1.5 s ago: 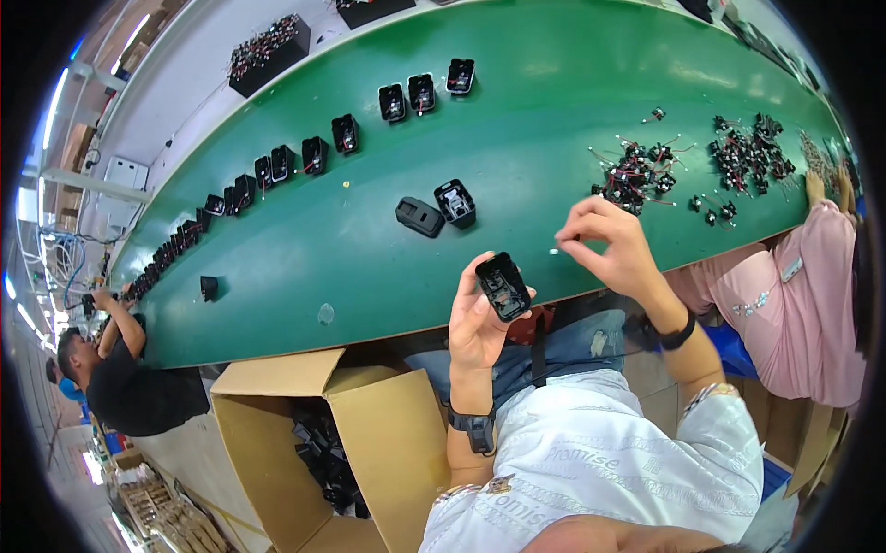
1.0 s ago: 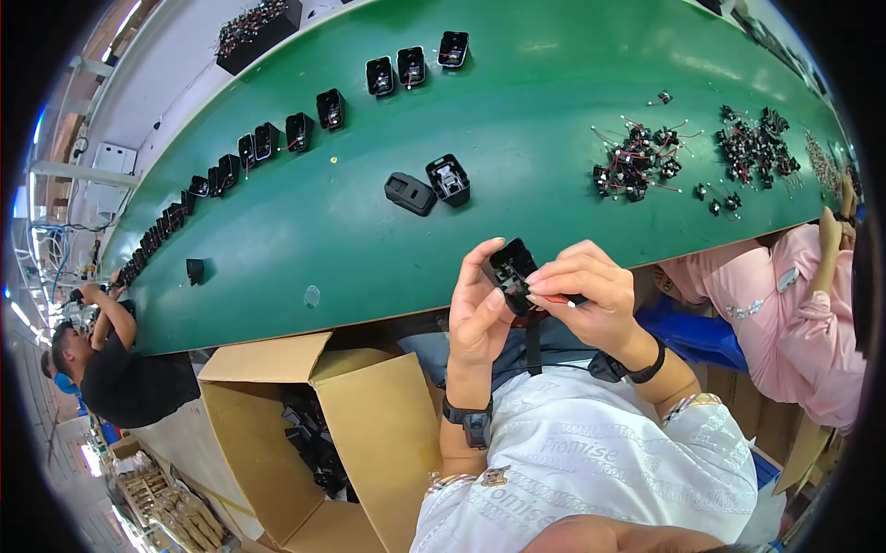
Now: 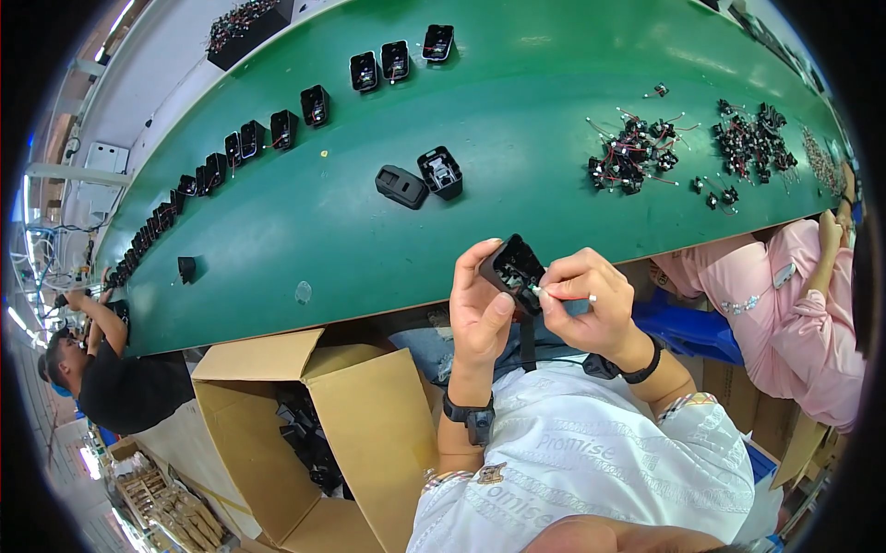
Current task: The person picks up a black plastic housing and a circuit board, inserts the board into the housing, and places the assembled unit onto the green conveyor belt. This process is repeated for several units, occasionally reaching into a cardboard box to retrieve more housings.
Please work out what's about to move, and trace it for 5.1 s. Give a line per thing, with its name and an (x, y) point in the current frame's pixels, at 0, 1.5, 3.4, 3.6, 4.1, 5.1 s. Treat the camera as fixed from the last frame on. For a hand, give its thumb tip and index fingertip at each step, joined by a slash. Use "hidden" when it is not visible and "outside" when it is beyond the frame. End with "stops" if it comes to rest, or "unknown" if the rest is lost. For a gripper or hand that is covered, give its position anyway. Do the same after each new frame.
black plastic housing: (516, 274) (502, 267) (527, 276) (529, 277) (538, 287) (539, 266)
small circuit board with wires: (534, 290) (516, 278) (540, 271) (543, 273) (552, 279) (534, 276)
left hand: (507, 300)/(492, 241) (496, 292)/(472, 237) (529, 307)/(488, 278) (535, 306)/(496, 278) (541, 320)/(509, 295) (516, 289)/(512, 237)
right hand: (544, 289)/(557, 289) (530, 275)/(531, 269) (548, 272)/(563, 277) (551, 272)/(566, 278) (561, 282)/(575, 284) (555, 306)/(546, 271)

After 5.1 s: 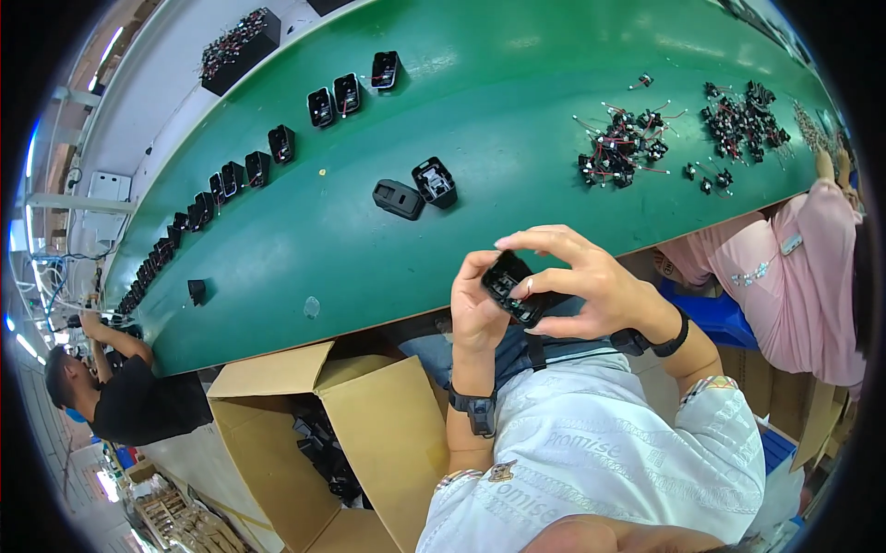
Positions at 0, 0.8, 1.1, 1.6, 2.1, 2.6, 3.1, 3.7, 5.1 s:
black plastic housing: (514, 288) (454, 77) (463, 74) stops
black plastic housing: (435, 182) (472, 191) (505, 228) (516, 224) (531, 218) (531, 218) (531, 218) (531, 218) (558, 239)
small circuit board with wires: hidden hidden hidden (596, 169) (584, 229) (558, 247) (570, 254) (567, 243) (557, 251)
left hand: (497, 307)/(492, 253) (481, 216)/(478, 195) (496, 246)/(501, 236) (485, 239)/(496, 220) (586, 240)/(570, 208) (565, 241)/(550, 256) (557, 255)/(547, 246) (541, 250)/(486, 225) (565, 276)/(541, 200)
right hand: (536, 322)/(523, 289) (482, 91)/(473, 66) (624, 164)/(629, 156) (603, 174)/(607, 168) (610, 230)/(608, 220) (572, 255)/(577, 242) (578, 261)/(585, 251) (578, 246)/(581, 236) (570, 257)/(568, 248)

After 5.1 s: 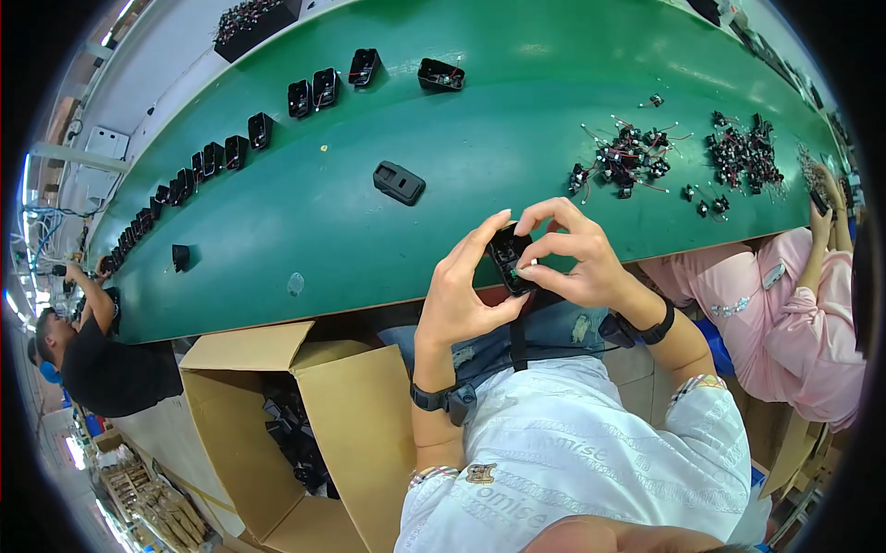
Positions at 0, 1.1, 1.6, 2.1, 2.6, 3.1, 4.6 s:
black plastic housing: (440, 76) (440, 76) (440, 74) (441, 60) (418, 64) stops
black plastic housing: (511, 257) (402, 47) (388, 72) stops
black plastic housing: (399, 182) (399, 182) (399, 182) (399, 182) (476, 181) (554, 175) (554, 175)
small circuit board with wires: hidden hidden hidden hidden hidden (604, 169) (577, 254)
left hand: (521, 295)/(504, 212) (492, 235)/(485, 215) (495, 230)/(491, 216) (477, 227)/(477, 214) (471, 210)/(439, 168) (571, 209)/(572, 177) (565, 241)/(578, 215)
right hand: (528, 276)/(526, 267) (412, 75)/(410, 54) (434, 90)/(439, 59) (429, 58)/(458, 38) (608, 205)/(624, 207) (609, 181)/(615, 176) (589, 255)/(580, 242)

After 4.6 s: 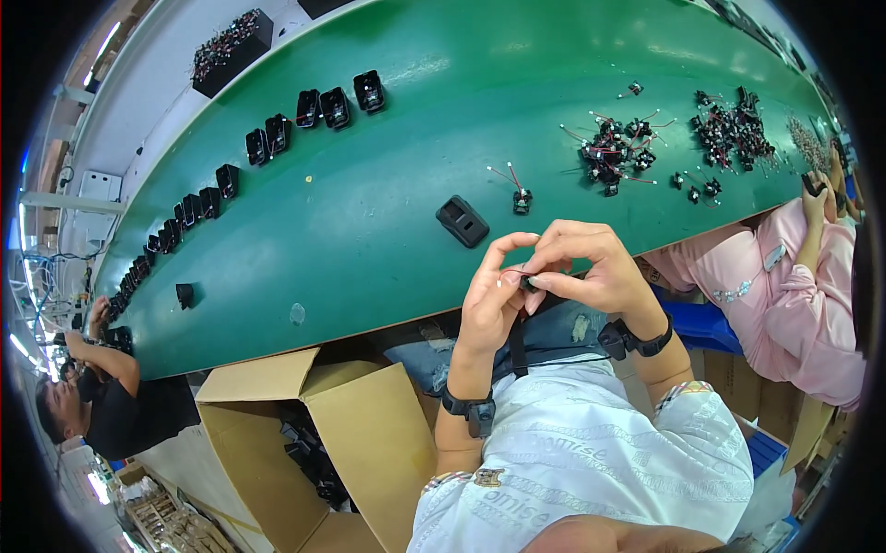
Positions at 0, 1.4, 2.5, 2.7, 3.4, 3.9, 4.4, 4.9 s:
black plastic housing: (462, 221) (462, 221) (501, 264) (496, 262) (429, 116) (404, 54) (396, 60) (396, 60)
black plastic housing: (184, 294) (184, 294) (184, 294) (184, 294) (184, 294) (184, 294) (192, 280) (321, 181)
small circuit board with wires: (529, 282) (536, 249) (508, 282) (499, 279) hidden hidden hidden hidden
left hand: (514, 270)/(532, 238) (482, 234)/(449, 203) (522, 325)/(475, 239) (513, 319)/(473, 230) (443, 240)/(424, 221) (267, 194)/(253, 192) (219, 253)/(196, 260) (325, 203)/(317, 194)
right hand: (541, 283)/(529, 271) (543, 254)/(545, 247) (515, 293)/(518, 281) (515, 288)/(515, 277) (463, 133)/(449, 116) (438, 59)/(425, 41) (611, 218)/(598, 183) (540, 243)/(526, 215)

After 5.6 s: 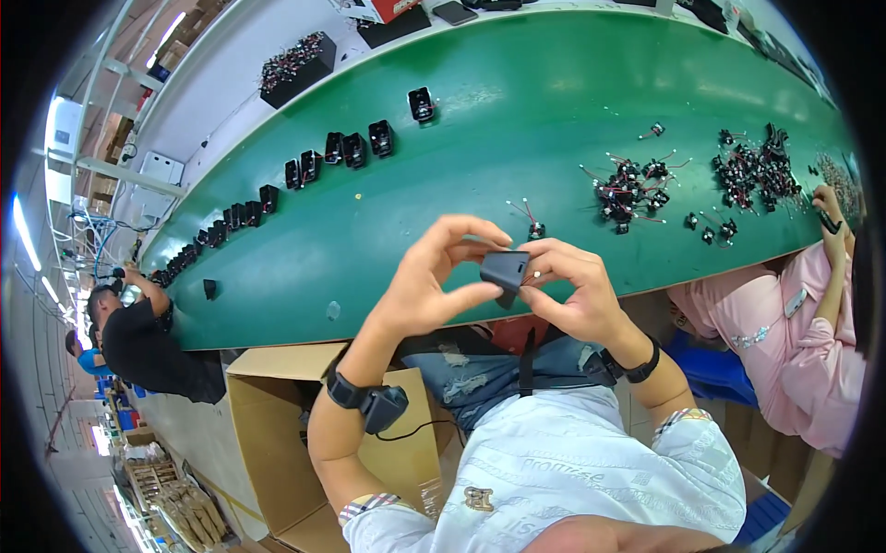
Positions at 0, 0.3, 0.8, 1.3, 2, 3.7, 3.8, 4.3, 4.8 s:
black plastic housing: (504, 272) (518, 251) (521, 316) (489, 307) (484, 300) (463, 103) (444, 108) stops
black plastic housing: hidden hidden hidden hidden hidden hidden hidden (332, 424) (468, 215)
small circuit board with wires: hidden (561, 263) (543, 304) (522, 295) (496, 317) hidden hidden hidden hidden
left hand: (495, 290)/(492, 236) (494, 249)/(489, 208) (504, 288)/(526, 281) (468, 288)/(490, 275) (456, 296)/(468, 276) (337, 437)/(314, 428) (369, 432)/(343, 421) (339, 416)/(328, 418) (488, 228)/(452, 195)
right hand: (527, 292)/(527, 279) (574, 270)/(576, 265) (551, 305)/(559, 283) (531, 304)/(531, 293) (505, 324)/(511, 316) (475, 115)/(466, 97) (493, 115)/(482, 97) (573, 203)/(573, 198) (551, 217)/(555, 192)

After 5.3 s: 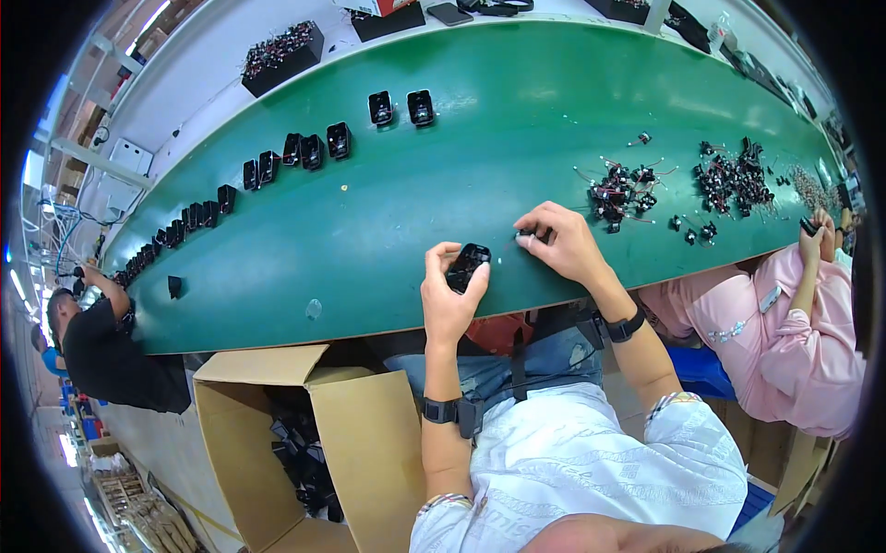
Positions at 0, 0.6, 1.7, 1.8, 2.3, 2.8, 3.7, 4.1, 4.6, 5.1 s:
black plastic housing: (468, 267) (464, 271) (479, 294) (480, 298) (484, 313) (496, 314) (486, 312) (446, 109) (460, 97) (443, 106)
small circuit board with wires: (525, 232) (525, 208) (507, 288) (510, 299) (504, 324) (505, 327) hidden hidden hidden hidden
left hand: (484, 264)/(459, 249) (467, 266)/(460, 260) (472, 293)/(476, 275) (466, 302)/(481, 281) (455, 315)/(488, 292) (473, 279)/(510, 300) (446, 270)/(495, 278) (288, 473)/(286, 466) (342, 416)/(316, 407) (356, 407)/(335, 390)
right hand: (531, 234)/(525, 218) (536, 226)/(531, 208) (522, 297)/(514, 286) (525, 307)/(517, 293) (516, 332)/(517, 323) (519, 330)/(522, 320) (508, 349)/(495, 319) (453, 126)/(449, 111) (480, 105)/(470, 91) (531, 248)/(525, 226)

